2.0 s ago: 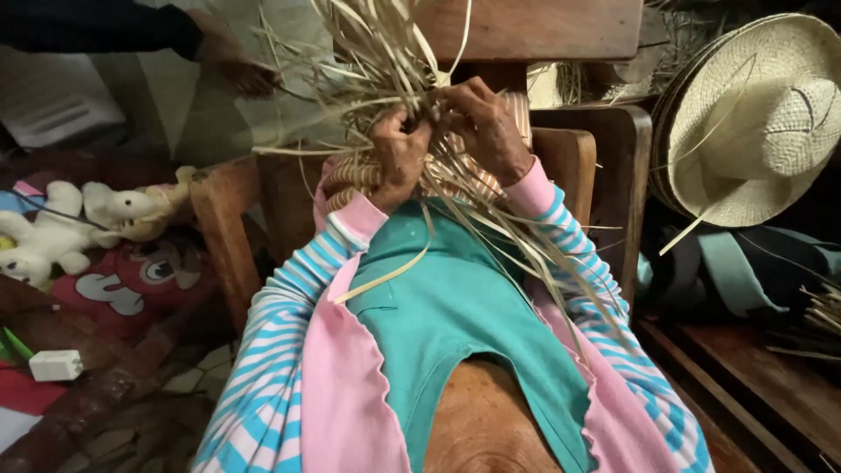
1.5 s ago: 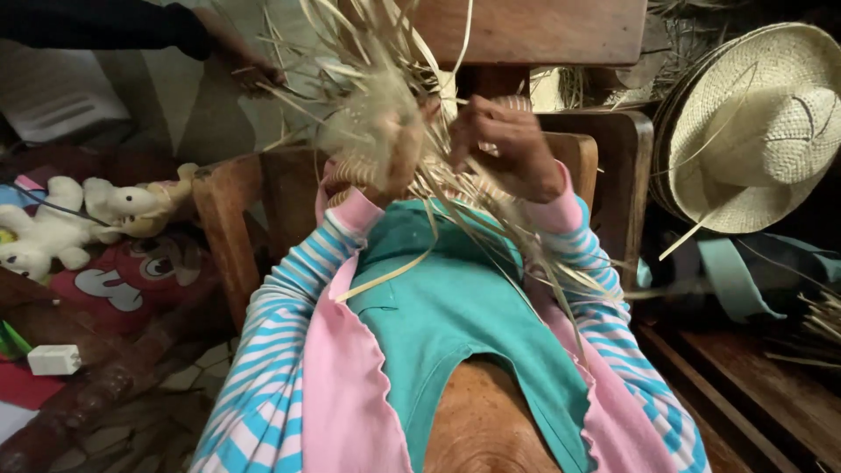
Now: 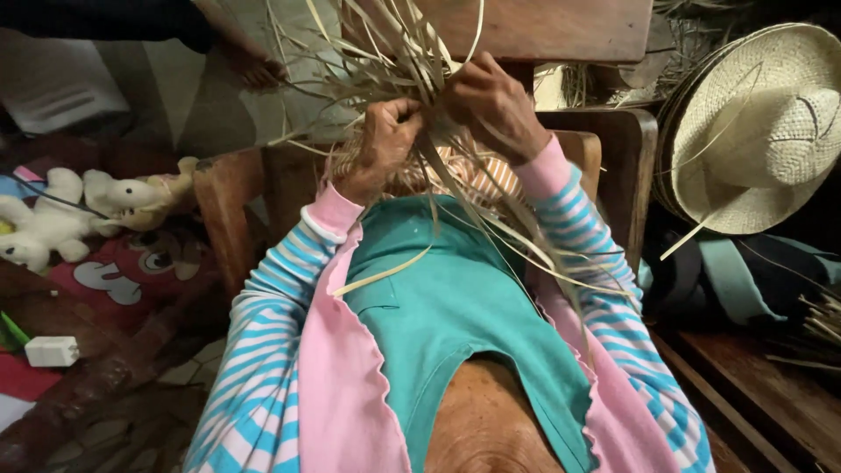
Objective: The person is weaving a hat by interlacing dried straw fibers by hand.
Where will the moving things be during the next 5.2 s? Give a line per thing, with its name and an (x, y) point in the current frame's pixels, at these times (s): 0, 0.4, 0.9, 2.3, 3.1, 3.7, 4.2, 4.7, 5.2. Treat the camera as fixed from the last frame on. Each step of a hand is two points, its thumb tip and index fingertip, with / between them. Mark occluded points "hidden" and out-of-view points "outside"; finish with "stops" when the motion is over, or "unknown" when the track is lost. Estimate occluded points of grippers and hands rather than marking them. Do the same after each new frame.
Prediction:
partly woven straw hat with loose fibers: (428, 92) (437, 83) (436, 81) (437, 89) (436, 86) (438, 87) (442, 81) (442, 88) (440, 89)
left hand: (432, 112)/(434, 113) (437, 98)/(441, 102) (423, 108)/(420, 115) (439, 105)/(427, 123) (426, 110)/(435, 106) (442, 100)/(443, 109) (438, 112)/(443, 108) (450, 99)/(438, 114) (441, 109)/(432, 126)
right hand: (440, 105)/(443, 105) (450, 85)/(452, 78) (436, 80)/(435, 82) (443, 123)/(446, 128) (455, 89)/(456, 98) (450, 115)/(456, 112) (449, 92)/(447, 79) (457, 104)/(456, 112) (457, 90)/(470, 97)

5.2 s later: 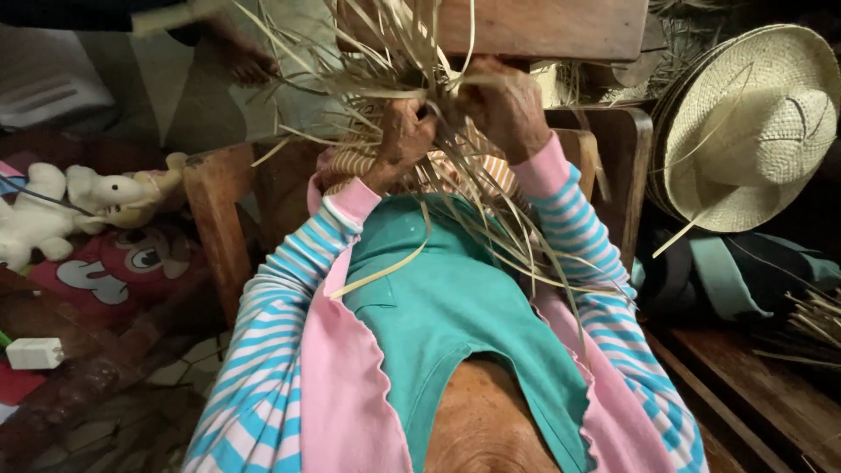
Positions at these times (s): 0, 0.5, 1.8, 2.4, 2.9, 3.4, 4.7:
partly woven straw hat with loose fibers: (438, 87) (439, 92) (442, 86) (436, 90) (432, 102) (437, 108) (428, 96)
left hand: (439, 107)/(429, 124) (443, 98)/(405, 120) (443, 94)/(434, 90) (437, 91)/(421, 111) (418, 122)/(418, 122) (420, 112)/(417, 129) (413, 118)/(418, 110)
right hand: (455, 88)/(469, 95) (469, 105)/(471, 82) (459, 107)/(467, 109) (453, 115)/(443, 107) (465, 114)/(441, 106) (506, 95)/(497, 103) (430, 110)/(436, 111)

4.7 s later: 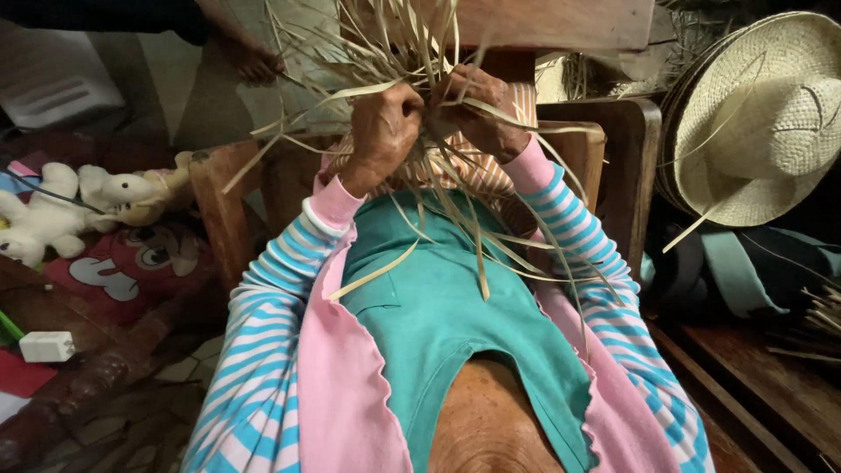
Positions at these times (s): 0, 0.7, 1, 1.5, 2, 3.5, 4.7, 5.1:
partly woven straw hat with loose fibers: (430, 89) (434, 90) (432, 86) (438, 96) (437, 90) (442, 98) (438, 97) (430, 106)
left hand: (415, 113)/(420, 105) (421, 124)/(440, 111) (418, 112)/(421, 83) (443, 110)/(433, 125) (428, 117)/(419, 119) (452, 107)/(447, 108) (417, 104)/(429, 87) (396, 90)/(413, 111)
right hand: (432, 103)/(437, 104) (444, 100)/(451, 107) (452, 77)/(449, 77) (450, 120)/(449, 121) (450, 89)/(452, 84) (503, 141)/(498, 133) (508, 115)/(493, 110) (449, 130)/(441, 119)

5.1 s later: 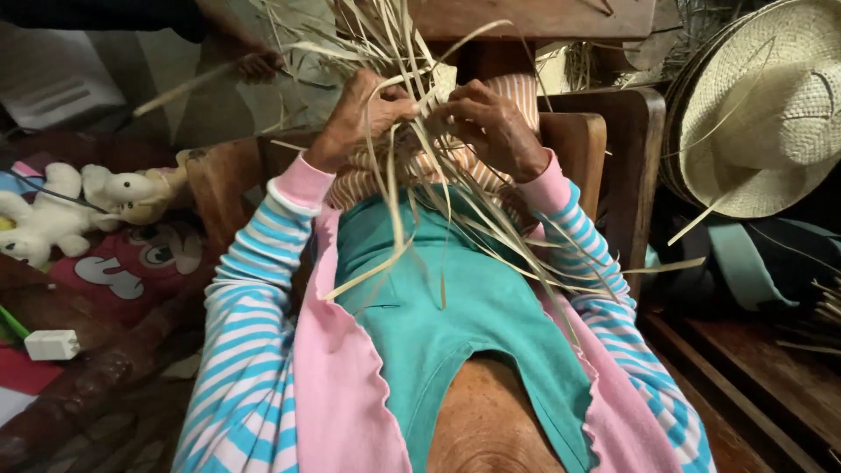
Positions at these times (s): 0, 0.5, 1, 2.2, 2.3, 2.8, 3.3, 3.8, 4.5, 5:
left hand: (389, 83)/(408, 105) (417, 105)/(418, 111) (417, 107)/(419, 114) (425, 109)/(415, 117) (428, 111)/(418, 117) (416, 126)/(426, 109) (422, 112)/(438, 102) (429, 115)/(425, 108) (404, 107)/(440, 102) (425, 117)/(427, 117)
right hand: (445, 124)/(435, 113) (445, 120)/(436, 96) (430, 99)/(425, 94) (428, 127)/(431, 124) (445, 126)/(441, 106) (452, 91)/(434, 90) (443, 128)/(444, 121) (448, 101)/(449, 87) (460, 113)/(457, 107) (439, 103)/(446, 95)

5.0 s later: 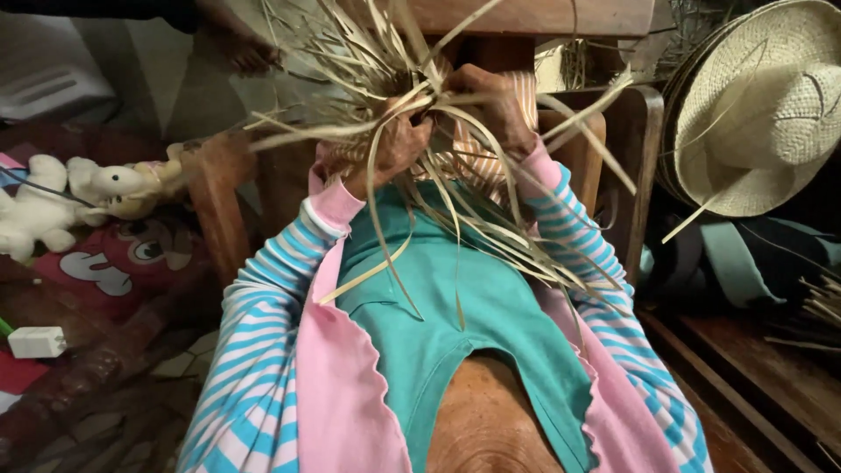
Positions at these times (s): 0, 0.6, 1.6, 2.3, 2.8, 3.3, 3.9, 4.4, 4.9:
partly woven straw hat with loose fibers: (431, 87) (434, 95) (437, 113) (459, 72) (452, 52) (452, 64) (456, 60) stops
left hand: (424, 115)/(426, 115) (438, 108)/(439, 105) (436, 97)/(401, 127) (458, 88)/(451, 86) (442, 90)/(438, 92) (427, 100)/(425, 106) (443, 94)/(443, 96) (452, 87)/(452, 88) (446, 83)/(442, 73)
right hand: (440, 101)/(447, 93) (555, 125)/(514, 92) (374, 211)/(375, 203) (381, 175)/(383, 172) (489, 83)/(477, 71) (484, 106)/(474, 72) (485, 104)/(482, 59) (467, 76)/(479, 87) (467, 69)/(483, 78)

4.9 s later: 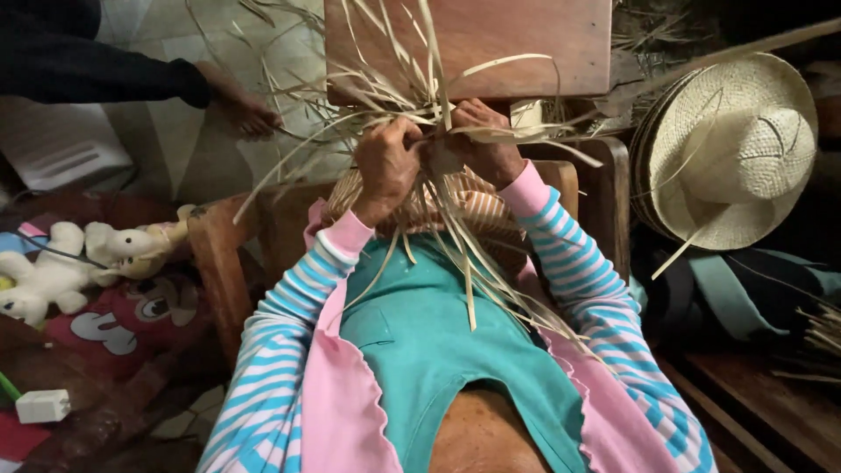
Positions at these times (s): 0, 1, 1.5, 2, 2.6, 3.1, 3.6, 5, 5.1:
partly woven straw hat with loose fibers: (432, 122) (431, 132) (442, 134) (442, 135) (447, 139) stops
left hand: (425, 143)/(421, 135) (437, 162)/(443, 151) (438, 165)/(449, 155) (442, 163)/(447, 162) (446, 158)/(448, 160) (446, 164)/(443, 165) (461, 161)/(441, 168) (449, 154)/(450, 152) (450, 155)/(455, 149)
right hand: (442, 131)/(457, 137) (441, 144)/(444, 146) (447, 154)/(456, 152) (457, 155)/(458, 154) (465, 154)/(462, 162) (456, 148)/(469, 147) (461, 143)/(460, 144) (464, 162)/(455, 143) (465, 161)/(452, 144)

